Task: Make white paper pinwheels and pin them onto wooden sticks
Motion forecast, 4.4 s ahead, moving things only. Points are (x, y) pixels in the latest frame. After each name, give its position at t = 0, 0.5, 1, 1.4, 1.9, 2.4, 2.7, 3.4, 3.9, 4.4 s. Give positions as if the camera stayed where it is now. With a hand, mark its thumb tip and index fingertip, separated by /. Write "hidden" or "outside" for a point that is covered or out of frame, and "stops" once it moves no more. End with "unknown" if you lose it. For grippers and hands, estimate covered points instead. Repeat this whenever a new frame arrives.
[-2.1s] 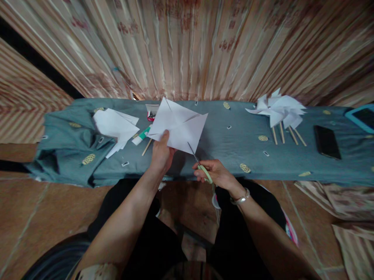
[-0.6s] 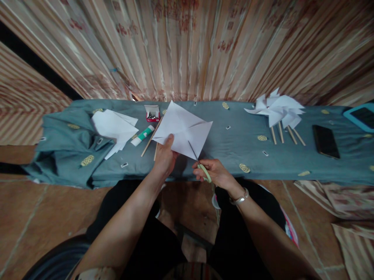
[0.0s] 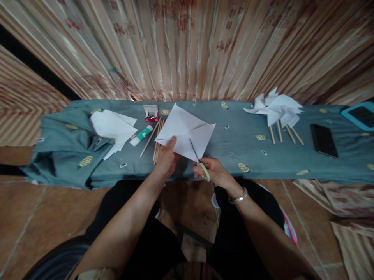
white paper square with diagonal cuts: (185, 133) (185, 132) (187, 134) (186, 134) (187, 134) (187, 134) (187, 134) (186, 135) (180, 131) (203, 136)
green-handled scissors: (199, 162) (199, 162) (200, 162) (199, 162) (200, 162) (200, 162) (200, 162) (199, 162) (226, 157) (248, 141)
left hand: (177, 135)/(176, 131) (177, 135)/(176, 132) (179, 136)/(176, 131) (179, 136)/(176, 130) (179, 137)/(177, 131) (178, 137)/(176, 131) (178, 137)/(177, 131) (176, 136)/(176, 133) (173, 132)/(172, 127) (192, 132)/(193, 131)
right hand: (190, 171)/(192, 168) (190, 170)/(193, 169) (191, 170)/(193, 170) (191, 169)/(193, 171) (191, 169)/(194, 171) (191, 169)/(194, 171) (191, 169)/(195, 172) (190, 171)/(195, 171) (221, 163)/(223, 156) (244, 147)/(250, 146)

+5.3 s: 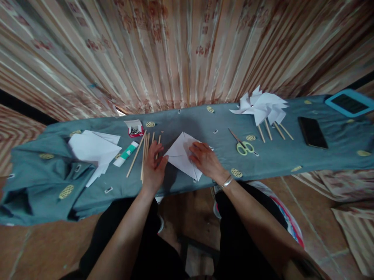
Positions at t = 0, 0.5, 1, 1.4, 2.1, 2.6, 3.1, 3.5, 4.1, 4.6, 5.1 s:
left hand: (169, 155)/(161, 142) (171, 157)/(172, 153) (169, 156)/(171, 153) (164, 157)/(169, 154) (183, 177)/(189, 170) (186, 175)/(189, 170) (184, 171)/(187, 168) (185, 166)/(187, 168) (188, 170)/(188, 172) (187, 173)/(188, 172) (187, 173)/(188, 171)
right hand: (192, 155)/(187, 150) (184, 158)/(180, 152) (184, 159)/(181, 152) (184, 159)/(181, 151) (206, 150)/(200, 146) (205, 162)/(195, 162) (206, 161)/(195, 161) (196, 165)/(195, 161) (192, 163)/(192, 164) (196, 164)/(195, 162) (193, 179)/(190, 161)

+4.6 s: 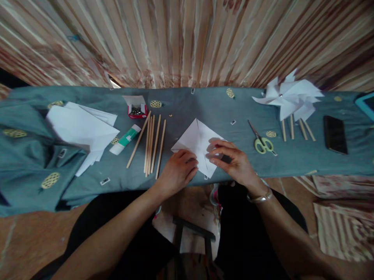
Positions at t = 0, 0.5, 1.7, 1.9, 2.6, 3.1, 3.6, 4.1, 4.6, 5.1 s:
green and white glue stick: (126, 139) (126, 139) (158, 135) (191, 154) (229, 137) (232, 137) (231, 137) (217, 137) (214, 138) (213, 138)
white glue stick cap: (115, 150) (115, 150) (149, 146) (182, 158) (181, 136) (176, 125) stops
left hand: (198, 168)/(198, 167) (197, 168)/(197, 165) (155, 148)/(155, 139) (190, 164)/(190, 155) (183, 142)/(182, 133) (174, 129)/(181, 119) (199, 150)/(203, 144) (209, 165)/(202, 140) (210, 163)/(201, 134) (208, 164)/(200, 131)
right hand: (209, 159)/(208, 156) (203, 175)/(201, 154) (190, 154)/(189, 141) (194, 153)/(190, 144) (239, 131)/(233, 137) (240, 128)/(235, 136) (236, 130)/(232, 135) (211, 141)/(214, 137) (207, 141)/(210, 138) (205, 142)/(208, 138)

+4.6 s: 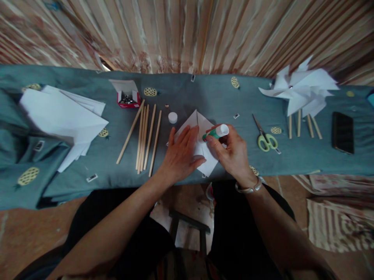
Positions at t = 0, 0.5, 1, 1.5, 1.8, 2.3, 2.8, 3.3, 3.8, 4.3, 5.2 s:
green and white glue stick: (215, 134) (214, 134) (213, 132) (210, 133) (209, 132) (207, 135) (207, 137) (209, 138) (212, 140) (213, 139) (211, 133)
right hand: (207, 137)/(211, 134) (205, 137)/(209, 134) (204, 137)/(209, 134) (202, 136)/(207, 133) (201, 137)/(205, 133) (199, 141)/(203, 135) (200, 143)/(202, 138) (203, 144)/(204, 140) (204, 146)/(207, 141) (206, 146)/(208, 141) (204, 138)/(207, 135)

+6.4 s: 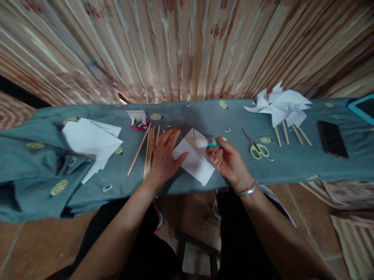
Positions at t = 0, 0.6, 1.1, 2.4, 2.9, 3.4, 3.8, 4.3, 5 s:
green and white glue stick: (210, 142) (216, 140) (215, 142) (150, 135) (129, 147) stops
white glue stick cap: (176, 135) (186, 135) (195, 144) (136, 144) (118, 158) stops
left hand: (188, 151)/(180, 131) (187, 139)/(185, 132) (199, 149)/(195, 140) (148, 145)/(143, 139) (133, 156)/(130, 148) (188, 174)/(193, 168) (190, 170)/(193, 168) (192, 166)/(193, 166) (194, 165)/(195, 165)
right hand: (215, 138)/(214, 141) (223, 139)/(221, 140) (221, 138)/(220, 140) (207, 149)/(204, 142) (217, 143)/(214, 142) (214, 162)/(203, 161) (215, 166)/(204, 164) (201, 162)/(200, 163) (199, 158)/(199, 157)

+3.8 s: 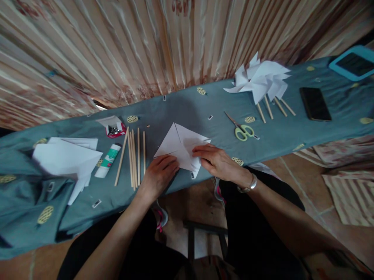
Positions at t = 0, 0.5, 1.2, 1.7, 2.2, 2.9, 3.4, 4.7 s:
left hand: (178, 168)/(181, 165) (179, 163)/(180, 164) (180, 163)/(182, 162) (179, 162)/(182, 161) (179, 162)/(182, 161) (181, 163)/(182, 161) (168, 158)/(175, 154) (188, 173)/(189, 170)
right hand: (201, 159)/(190, 159) (187, 158)/(186, 159) (185, 154)/(184, 153) (186, 153)/(185, 150) (189, 154)/(181, 152) (193, 149)/(181, 147) (201, 145)/(196, 135) (196, 156)/(196, 156)

